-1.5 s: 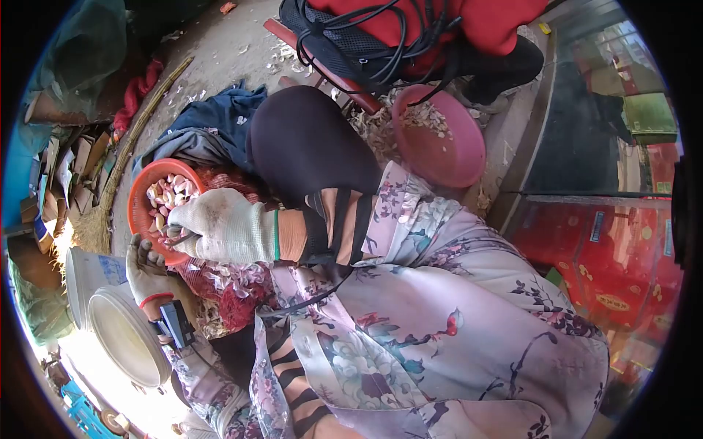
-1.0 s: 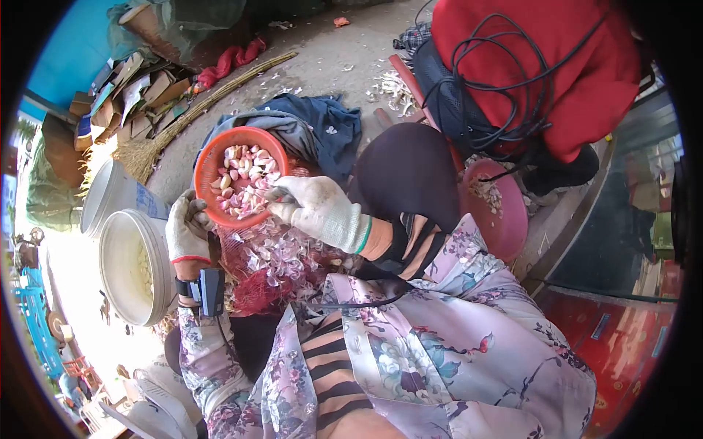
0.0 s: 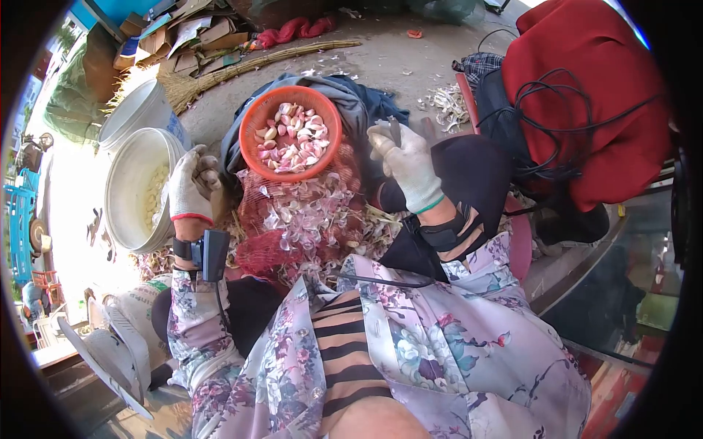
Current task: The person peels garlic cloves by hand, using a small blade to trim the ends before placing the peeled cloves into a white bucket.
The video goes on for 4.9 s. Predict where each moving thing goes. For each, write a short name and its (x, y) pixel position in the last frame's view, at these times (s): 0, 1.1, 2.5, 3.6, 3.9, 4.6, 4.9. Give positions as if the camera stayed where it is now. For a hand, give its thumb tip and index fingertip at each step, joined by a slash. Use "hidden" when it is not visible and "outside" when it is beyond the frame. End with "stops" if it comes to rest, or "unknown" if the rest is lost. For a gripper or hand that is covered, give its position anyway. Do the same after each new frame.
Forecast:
small metal blade: (394, 133) (360, 114) (263, 52) (263, 179) (272, 162) (256, 178) (247, 199)
left hand: (190, 155)/(202, 148) (228, 182)/(233, 186) (221, 206)/(225, 212) (170, 298)/(171, 289) (228, 258)/(228, 254) (177, 301)/(184, 282) (159, 255)/(171, 244)
right hand: (375, 135)/(374, 137) (350, 118)/(350, 122) (259, 61)/(257, 62) (269, 183)/(263, 180) (278, 167)/(272, 163) (263, 183)/(259, 178) (257, 208)/(242, 197)

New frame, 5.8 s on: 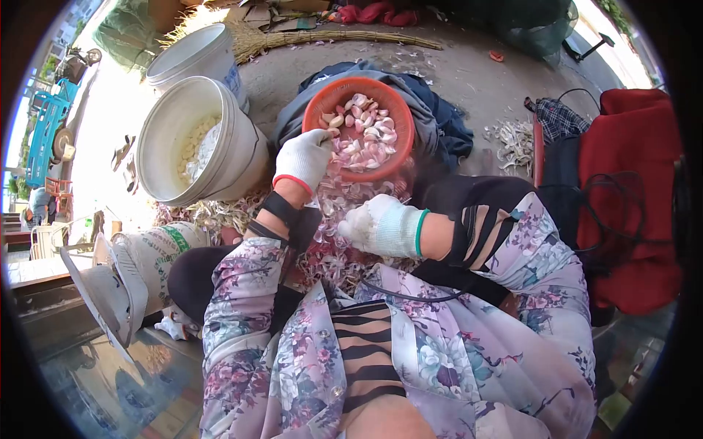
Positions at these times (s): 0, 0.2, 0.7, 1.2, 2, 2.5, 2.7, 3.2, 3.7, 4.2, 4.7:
small metal blade: hidden hidden hidden hidden hidden (392, 121) (372, 133) (349, 149) (361, 125) (363, 127) (353, 143)
garlic clove: hidden hidden hidden hidden hidden (355, 119) (351, 135) (334, 149) (328, 153) (326, 160) (334, 170)
left hand: (329, 139)/(329, 136) (348, 125)/(350, 120) (338, 133)/(340, 124) (354, 137)/(352, 125) (350, 108)/(357, 106) (344, 111)/(354, 121) (337, 125)/(354, 130) (322, 144)/(338, 147) (307, 150)/(334, 150) (332, 164)/(332, 155) (340, 177)/(338, 165)
right hand: (357, 236)/(356, 233) (366, 237)/(365, 234) (387, 236)/(382, 231) (387, 231)/(383, 227) (385, 210)/(382, 202) (387, 135)/(390, 118) (368, 153)/(370, 136) (346, 158)/(348, 150) (349, 139)/(345, 144) (348, 140)/(348, 134) (338, 157)/(346, 153)

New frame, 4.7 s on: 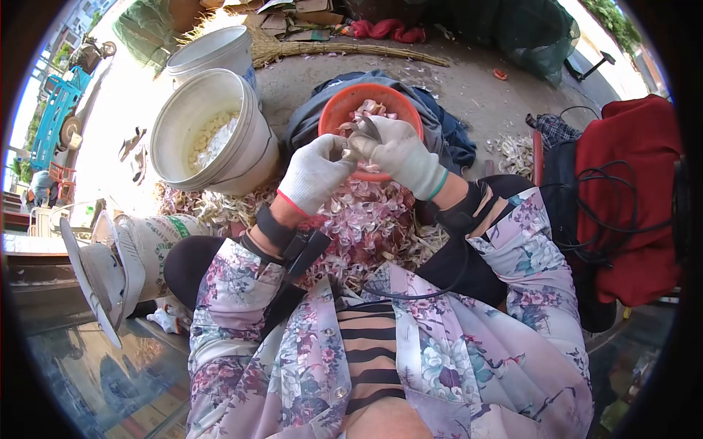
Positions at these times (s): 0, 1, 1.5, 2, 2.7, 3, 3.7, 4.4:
small metal blade: (369, 130) (378, 124) (388, 117) (365, 179) (367, 150) (369, 147) (364, 169) (362, 192)
garlic clove: hidden hidden hidden hidden (332, 163) (343, 155) (356, 169) (355, 192)
left hand: (355, 159)/(354, 150) (349, 150)/(351, 134) (353, 150)/(358, 146) (211, 114)/(221, 112) (322, 157)/(337, 145) (347, 154)/(348, 144) (352, 171)/(353, 162) (352, 178)/(358, 176)
right hand: (355, 141)/(361, 139) (364, 130)/(363, 139) (367, 121)/(370, 128) (362, 199)/(363, 186) (356, 160)/(365, 154) (365, 158)/(371, 150) (367, 183)/(375, 174) (368, 199)/(378, 196)

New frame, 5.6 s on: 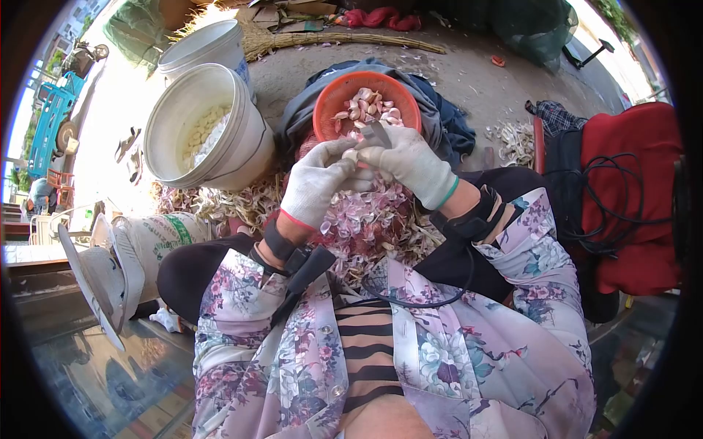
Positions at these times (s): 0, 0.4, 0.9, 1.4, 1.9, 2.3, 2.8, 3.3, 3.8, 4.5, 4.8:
small metal blade: (373, 136) (376, 130) (375, 135) (364, 147) (369, 139) (367, 143) (382, 138) hidden hidden (350, 256) (348, 259)
garlic clove: (350, 157) (348, 153) (346, 153) (345, 155) (349, 153) (342, 149) (321, 148) hidden hidden hidden hidden
left hand: (349, 155)/(354, 145) (350, 155)/(355, 142) (326, 146)/(346, 138) (336, 150)/(355, 141) (342, 152)/(359, 141) (347, 154)/(352, 148) (322, 153)/(327, 142) (201, 129)/(210, 127) (368, 136)/(371, 120) (374, 130)/(375, 113) (373, 128)/(380, 115)
right hand: (361, 154)/(358, 151) (366, 145)/(361, 146) (363, 152)/(357, 151) (354, 163)/(357, 141) (361, 151)/(362, 146) (363, 149)/(367, 137) (376, 148)/(376, 136) (364, 261)/(354, 248) (365, 246)/(361, 240) stops

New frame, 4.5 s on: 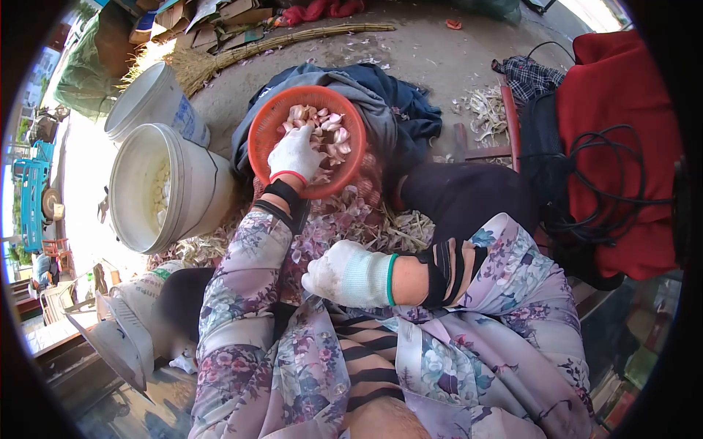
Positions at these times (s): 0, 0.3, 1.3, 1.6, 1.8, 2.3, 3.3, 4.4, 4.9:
small metal blade: (309, 304) (308, 306) (304, 302) (306, 274) hidden hidden (294, 174) (299, 197) (309, 204)
garlic clove: hidden hidden hidden hidden hidden hidden (267, 192) (285, 182) (287, 191)
handful of pink garlic cloves: hidden (308, 134) (279, 142) (279, 145) (272, 139) (257, 146) (268, 230) (274, 215) (274, 223)
left hand: (316, 150)/(314, 130) (315, 148)/(320, 131) (262, 125)/(279, 118) (267, 122)/(283, 119) (258, 115)/(277, 115) (243, 115)/(260, 112) (253, 197)/(279, 184) (281, 181)/(288, 173) (276, 193)/(287, 196)
right hand: (328, 288)/(322, 282) (327, 288)/(321, 283) (323, 283)/(319, 279) (322, 271)/(316, 260) (317, 229)/(309, 214) (316, 230)/(310, 214) (280, 198)/(279, 197) (305, 215)/(312, 203) (307, 220)/(307, 205)

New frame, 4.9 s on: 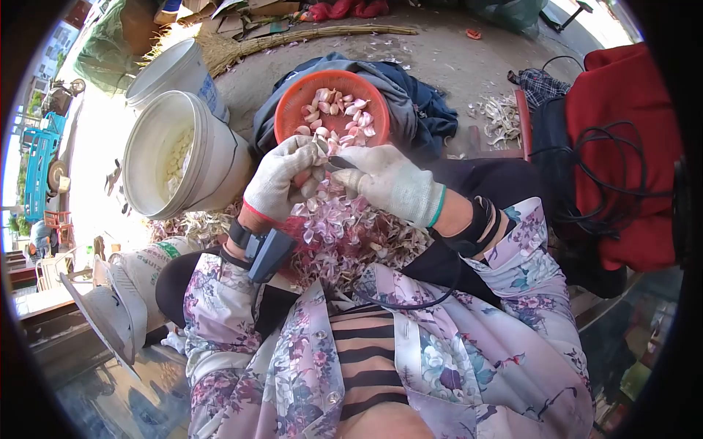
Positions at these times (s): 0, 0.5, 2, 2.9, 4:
small metal blade: (341, 164) (338, 179) (338, 164) (360, 139) (390, 105)
garlic clove: (321, 149) (322, 166) (327, 165) (329, 162) (333, 157)
handful of pink garlic cloves: (303, 179) (304, 196) hidden hidden hidden
left hand: (310, 149)/(319, 155) (315, 164)/(323, 167) (343, 179)/(336, 161) (338, 163)/(332, 153) (321, 155)/(339, 148)
right hand: (338, 177)/(337, 166) (335, 191)/(339, 195) (339, 181)/(335, 164) (342, 151)/(350, 155) (373, 112)/(363, 121)

